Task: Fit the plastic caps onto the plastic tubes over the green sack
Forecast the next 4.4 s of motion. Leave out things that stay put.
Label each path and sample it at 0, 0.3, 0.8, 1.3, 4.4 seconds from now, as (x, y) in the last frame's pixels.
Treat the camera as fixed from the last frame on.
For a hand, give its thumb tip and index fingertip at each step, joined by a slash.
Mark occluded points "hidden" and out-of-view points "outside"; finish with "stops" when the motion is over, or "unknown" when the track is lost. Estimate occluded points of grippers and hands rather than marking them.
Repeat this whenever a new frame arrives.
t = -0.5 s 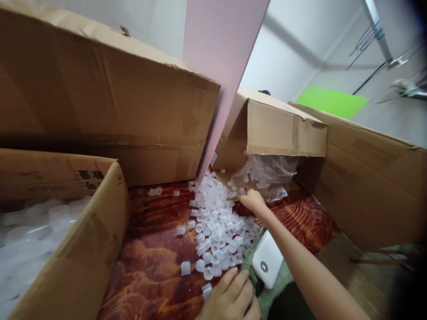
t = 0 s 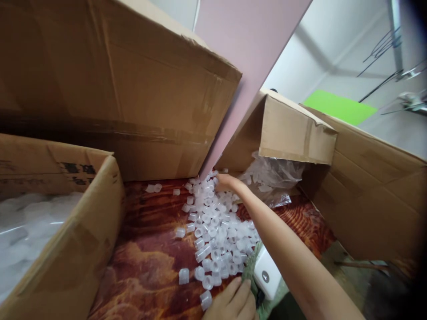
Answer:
handful of translucent plastic caps: (215, 180) (238, 166) (276, 302) outside hidden
translucent plastic tube: hidden hidden (256, 308) outside hidden
left hand: (255, 308)/(255, 298) (257, 304)/(262, 308) outside/(255, 287) outside/(255, 308) outside
right hand: (210, 182)/(213, 181) (229, 169)/(228, 174) (262, 304)/(255, 278) outside/(279, 301) (200, 286)/(196, 271)

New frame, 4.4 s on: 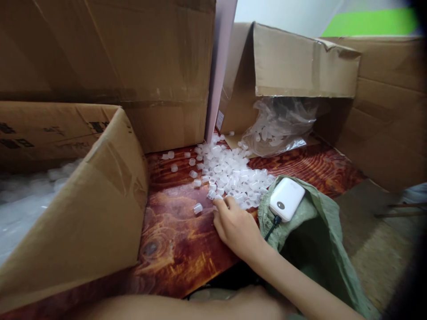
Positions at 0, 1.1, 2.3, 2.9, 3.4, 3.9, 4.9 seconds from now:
translucent plastic tube: hidden (309, 319) outside outside hidden hidden hidden
left hand: outside outside outside outside outside (306, 306)/outside (298, 293)/outside
right hand: (219, 212)/(214, 204) outside outside unknown

